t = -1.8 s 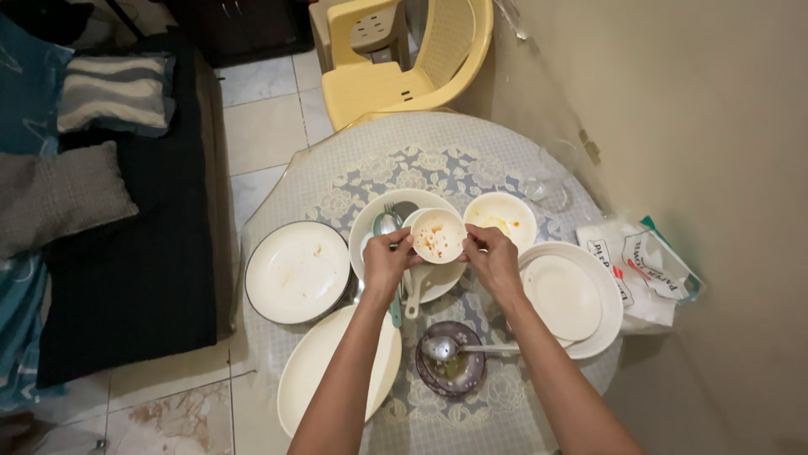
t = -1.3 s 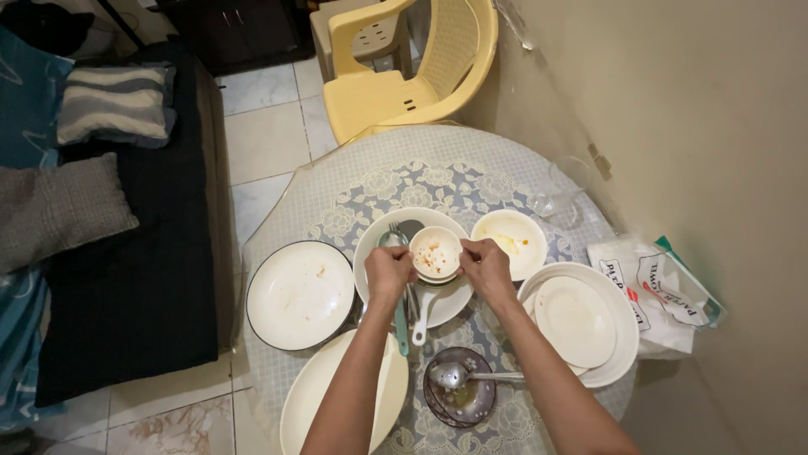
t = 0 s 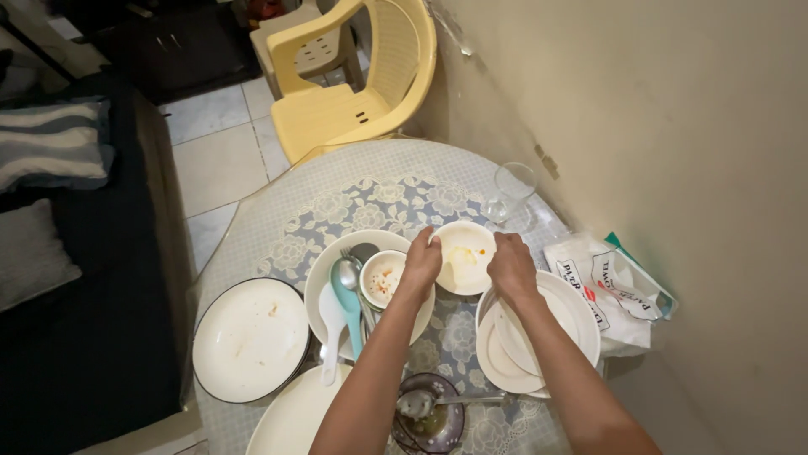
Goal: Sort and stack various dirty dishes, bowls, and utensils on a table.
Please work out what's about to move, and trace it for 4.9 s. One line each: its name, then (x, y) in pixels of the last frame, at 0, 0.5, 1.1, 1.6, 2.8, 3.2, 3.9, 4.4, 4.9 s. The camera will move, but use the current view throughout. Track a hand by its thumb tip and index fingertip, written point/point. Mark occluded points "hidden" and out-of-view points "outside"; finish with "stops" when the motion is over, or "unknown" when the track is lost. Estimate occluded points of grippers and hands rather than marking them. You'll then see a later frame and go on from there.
white bowl with yellow residue: (463, 258) (471, 254) (450, 249) (406, 318) (379, 367) (391, 371) (396, 379) (392, 375) (389, 355)
metal spoon: (439, 401) (439, 401) (439, 401) (439, 401) (415, 354) (410, 343) (421, 356) (439, 388) (433, 399)
left hand: (435, 237)/(430, 227) (439, 235)/(446, 232) (405, 227)/(403, 215) (362, 301)/(376, 285) (345, 335)/(352, 316) (367, 332)/(367, 312) (384, 339)/(388, 317) (378, 337)/(381, 315) (342, 329)/(357, 311)
right hand: (498, 255)/(494, 236) (506, 252)/(504, 238) (491, 250)/(489, 232) (452, 314)/(448, 298) (447, 369)/(434, 355) (457, 362)/(421, 342) (474, 367)/(441, 347) (482, 383)/(455, 374) (458, 388)/(457, 382)

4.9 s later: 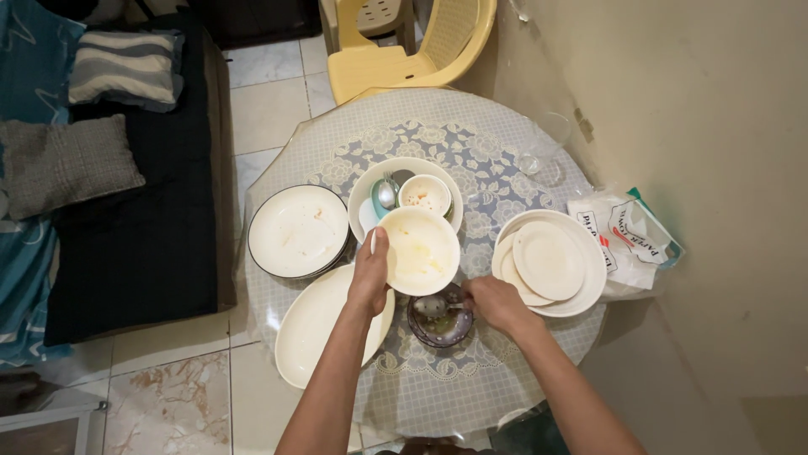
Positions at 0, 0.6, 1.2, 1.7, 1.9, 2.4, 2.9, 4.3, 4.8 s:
small white bowl with orange specks: (424, 196) (424, 196) (424, 196) (424, 196) (424, 196) (414, 201) (419, 206) (393, 177) (405, 169)
small green-sided bowl: (424, 200) (424, 200) (424, 200) (424, 200) (424, 200) (414, 208) (413, 211) (389, 186) (401, 178)
white bowl with yellow residue: (418, 252) (404, 226) (370, 214) (374, 208) (367, 204) (359, 209) (356, 212) (404, 217) (414, 209)
left hand: (379, 229)/(391, 224) (355, 218)/(370, 211) (329, 218)/(334, 210) (334, 211)/(337, 206) (328, 205)/(333, 200) (326, 206)/(327, 198) (329, 206)/(324, 198) (361, 203)/(377, 193) (373, 177)/(391, 183)
right hand: (471, 303)/(470, 299) (459, 288)/(462, 289) (463, 242)/(460, 232) (441, 237)/(449, 220) (439, 225)/(444, 221) (438, 228)/(443, 223) (443, 233)/(452, 222) (425, 202)/(447, 188) (434, 198)/(445, 189)

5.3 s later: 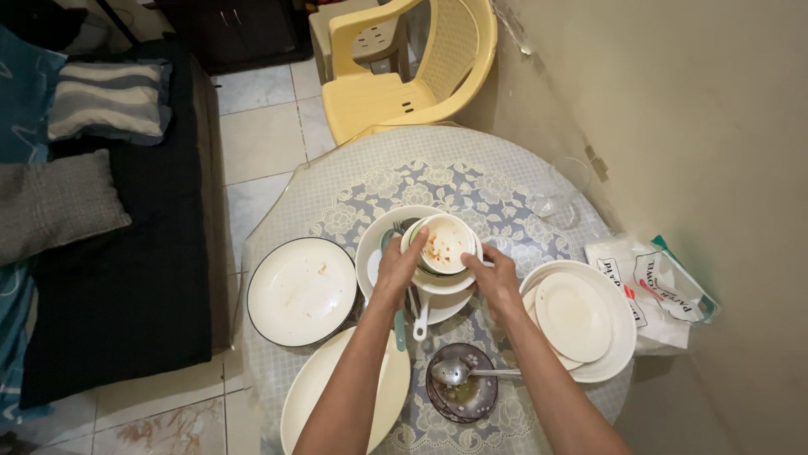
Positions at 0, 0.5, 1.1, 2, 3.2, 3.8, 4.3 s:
left hand: (424, 230)/(416, 235) (424, 239)/(412, 256) (424, 238)/(414, 249) (424, 244)/(409, 244) (424, 249)/(414, 243) (444, 250)/(419, 233) (480, 266)/(472, 248)
right hand: (464, 257)/(472, 247) (460, 262)/(464, 264) (459, 262)/(465, 265) (459, 267)/(471, 257) (459, 273)/(471, 255) (461, 281)/(469, 262) (505, 285)/(507, 268)

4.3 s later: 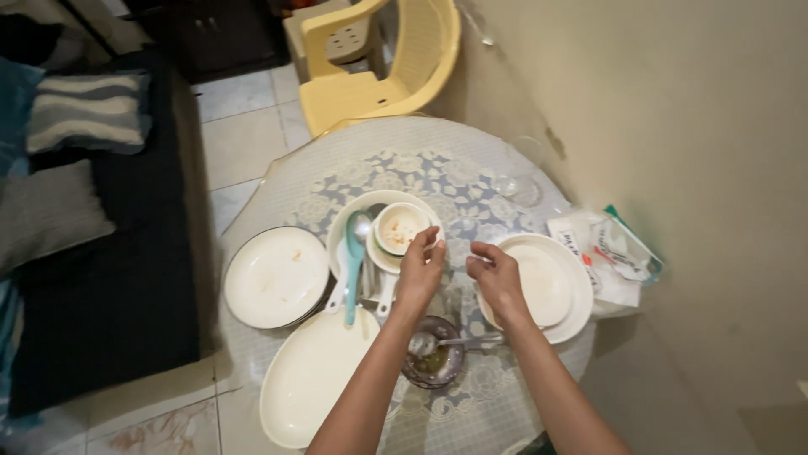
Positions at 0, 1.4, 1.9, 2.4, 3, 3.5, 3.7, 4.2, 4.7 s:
stack of small white plates: (535, 286) (517, 283) (486, 267) (385, 289) (293, 355) (298, 382) (310, 369) (323, 358) (326, 357)
left hand: (442, 243)/(436, 228) (494, 278)/(479, 260) (460, 263)/(447, 243) (360, 285)/(354, 263) (267, 351)/(269, 326) (276, 379)/(275, 360) (289, 367)/(284, 345) (303, 358)/(293, 336) (307, 359)/(290, 333)
right hand: (469, 263)/(472, 248) (540, 289)/(557, 272) (522, 268)/(523, 251) (428, 280)/(432, 265) (339, 342)/(347, 325) (335, 374)/(343, 360) (349, 366)/(354, 349) (359, 363)/(356, 357) (358, 365)/(353, 354)

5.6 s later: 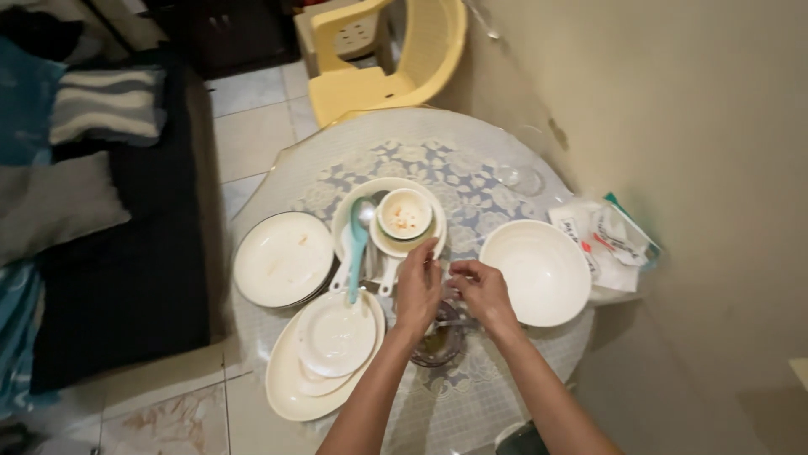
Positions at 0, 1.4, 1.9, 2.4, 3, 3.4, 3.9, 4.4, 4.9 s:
metal spoon: (447, 324) (447, 324) (440, 325) (447, 302) (449, 286) (465, 273) (482, 247) (449, 218) (440, 219)
large deep white bowl: (535, 273) (473, 224) (398, 217) (381, 229) (377, 236) (389, 235) (407, 227) (421, 229) (440, 230)
purple glass dish with scraps: (436, 336) (436, 336) (436, 336) (436, 336) (434, 329) (444, 314) (454, 293) stops
left hand: (434, 262)/(432, 240) (432, 249)/(419, 230) (379, 266)/(350, 227) (359, 280)/(324, 232) (363, 287)/(323, 245) (372, 285)/(337, 238) (384, 273)/(354, 226) (376, 241)/(367, 226) (394, 236)/(383, 218)
right hand: (454, 275)/(451, 268) (484, 257)/(480, 247) (456, 335)/(451, 323) (453, 310)/(456, 314) (448, 305)/(457, 304) (464, 293)/(466, 295) (478, 277)/(488, 275) (473, 254)/(464, 228) (480, 240)/(460, 219)

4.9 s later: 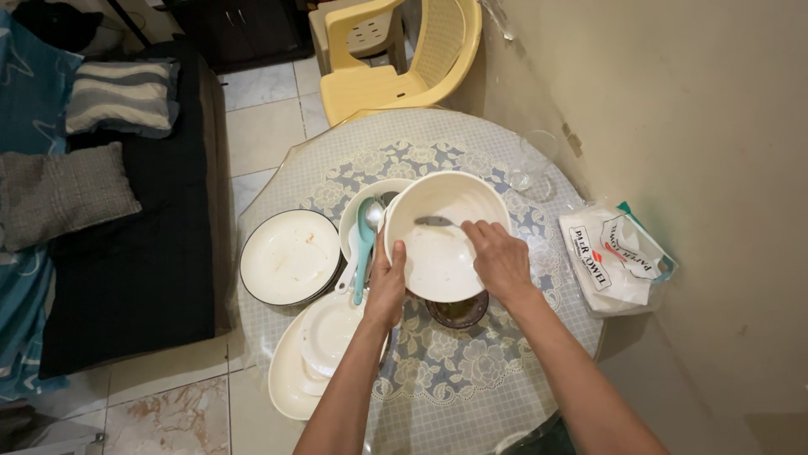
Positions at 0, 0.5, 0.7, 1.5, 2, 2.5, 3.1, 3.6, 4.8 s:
metal spoon: (446, 224) (468, 215) (459, 232) (462, 249) (469, 283) (466, 264) (474, 290) (475, 282) hidden
large deep white bowl: (446, 235) (446, 232) (451, 231) (453, 233) (448, 232) (462, 229) (434, 210) (366, 224) (379, 234)
left hand: (399, 240)/(388, 221) (404, 238)/(394, 213) (408, 239)/(397, 215) (409, 239)/(402, 214) (404, 233)/(402, 211) (417, 232)/(414, 210) (393, 230)/(377, 213) (332, 256)/(319, 245) (322, 259)/(330, 248)
right hand: (485, 247)/(466, 225) (502, 242)/(484, 225) (495, 251)/(480, 236) (500, 273)/(479, 251) (511, 299)/(486, 283) (508, 288)/(484, 263) (500, 297)/(488, 293) (483, 289)/(480, 283) (415, 267)/(415, 253)

